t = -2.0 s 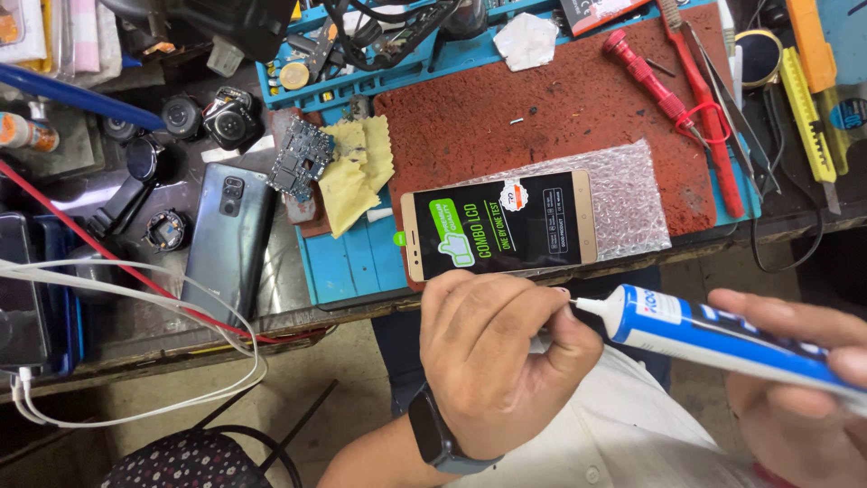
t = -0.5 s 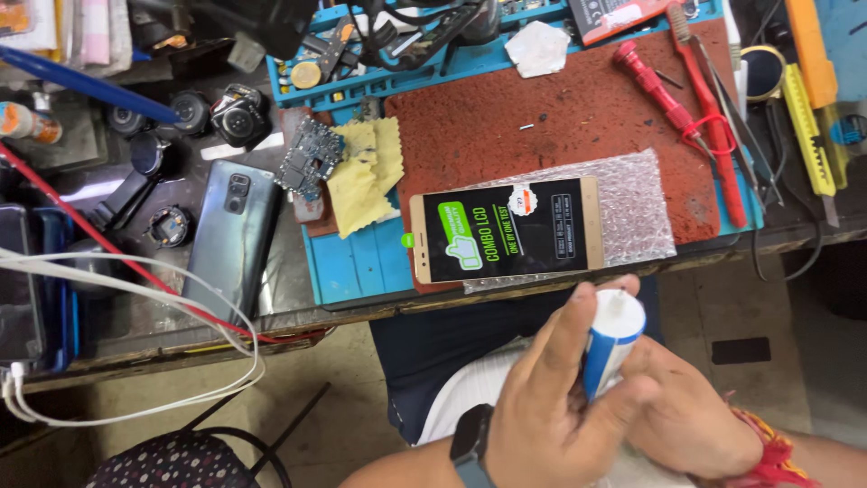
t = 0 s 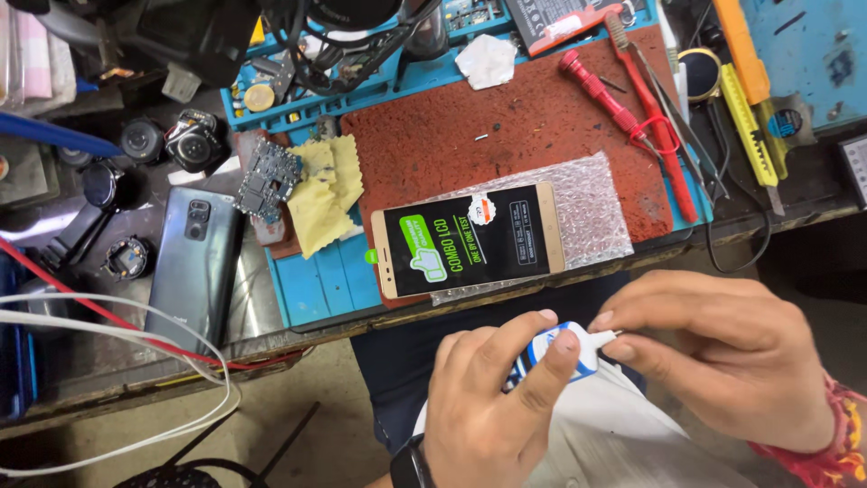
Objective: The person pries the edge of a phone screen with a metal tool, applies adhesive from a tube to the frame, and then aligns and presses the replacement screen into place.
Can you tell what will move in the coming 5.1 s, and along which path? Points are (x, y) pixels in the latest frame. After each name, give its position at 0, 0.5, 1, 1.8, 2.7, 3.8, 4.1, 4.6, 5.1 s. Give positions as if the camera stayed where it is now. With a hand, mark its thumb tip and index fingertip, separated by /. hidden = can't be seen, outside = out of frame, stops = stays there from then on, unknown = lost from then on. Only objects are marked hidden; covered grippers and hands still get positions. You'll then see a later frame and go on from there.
blue and white adhesive tube: (549, 357) (523, 350) (537, 384) (538, 370) (679, 229) (641, 227) (636, 228) (699, 154) (673, 137)
left hand: (555, 372)/(573, 325) (528, 379)/(576, 343) (537, 428)/(569, 351) (559, 385)/(537, 307) (553, 273)/(568, 148) (543, 267)/(574, 156) (539, 253)/(575, 157) (537, 249)/(578, 153) (547, 272)/(558, 161)
right hand: (615, 351)/(609, 317) (611, 348)/(611, 341) (689, 371)/(678, 359) (591, 414)/(544, 350) (725, 225)/(717, 184) (677, 219)/(672, 177) (671, 220)/(665, 178) (738, 146)/(726, 120) (718, 127)/(717, 105)

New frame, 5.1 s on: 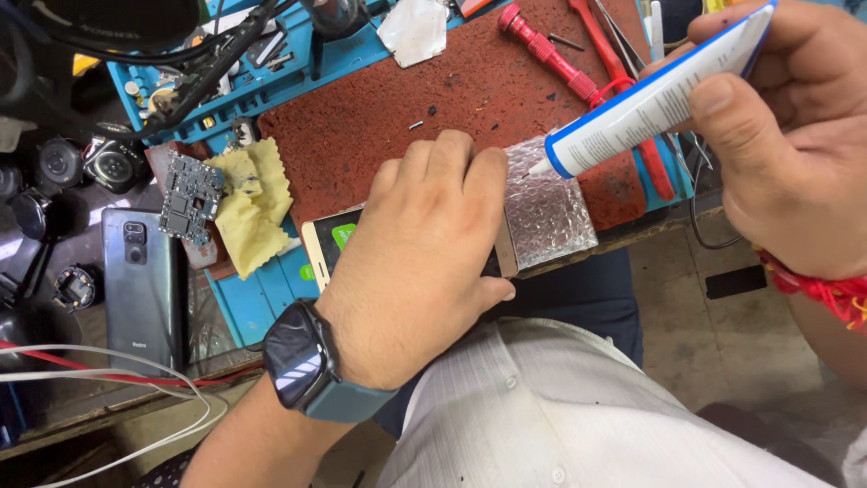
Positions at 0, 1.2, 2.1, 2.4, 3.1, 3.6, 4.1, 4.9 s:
blue and white adhesive tube: (653, 103) (597, 131) (594, 137) (590, 145) (593, 155) (593, 168) (599, 186) (590, 191)
left hand: (506, 288)/(500, 158) (501, 295)/(473, 178) stops
right hand: (711, 86)/(712, 51) (635, 119)/(639, 61) (618, 131)/(636, 73) (617, 137)/(631, 82) (620, 142)/(632, 94) (621, 154)/(627, 112) (628, 167)/(627, 133) (613, 172)/(619, 135)

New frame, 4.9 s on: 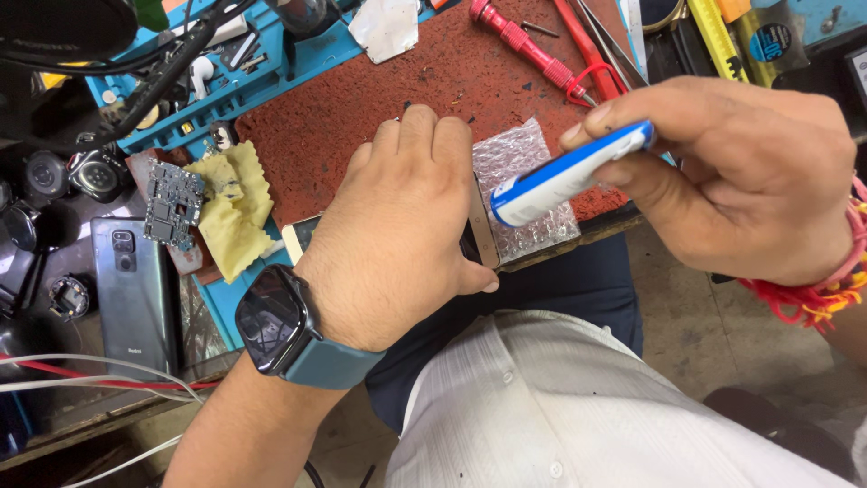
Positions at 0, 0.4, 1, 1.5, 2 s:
blue and white adhesive tube: (569, 176) (574, 190) (579, 207) (582, 218) hidden
gold phone with stickered replacement screen: (390, 241) (389, 240) (390, 240) (389, 240) (408, 219)
left hand: (487, 280)/(457, 163) (486, 281)/(456, 164) (487, 279)/(457, 164) (487, 277)/(456, 159) (462, 279)/(398, 112)
right hand: (590, 155)/(595, 116) (600, 172)/(596, 135) (607, 189)/(603, 152) (619, 195)/(618, 159) (853, 133)/(816, 122)

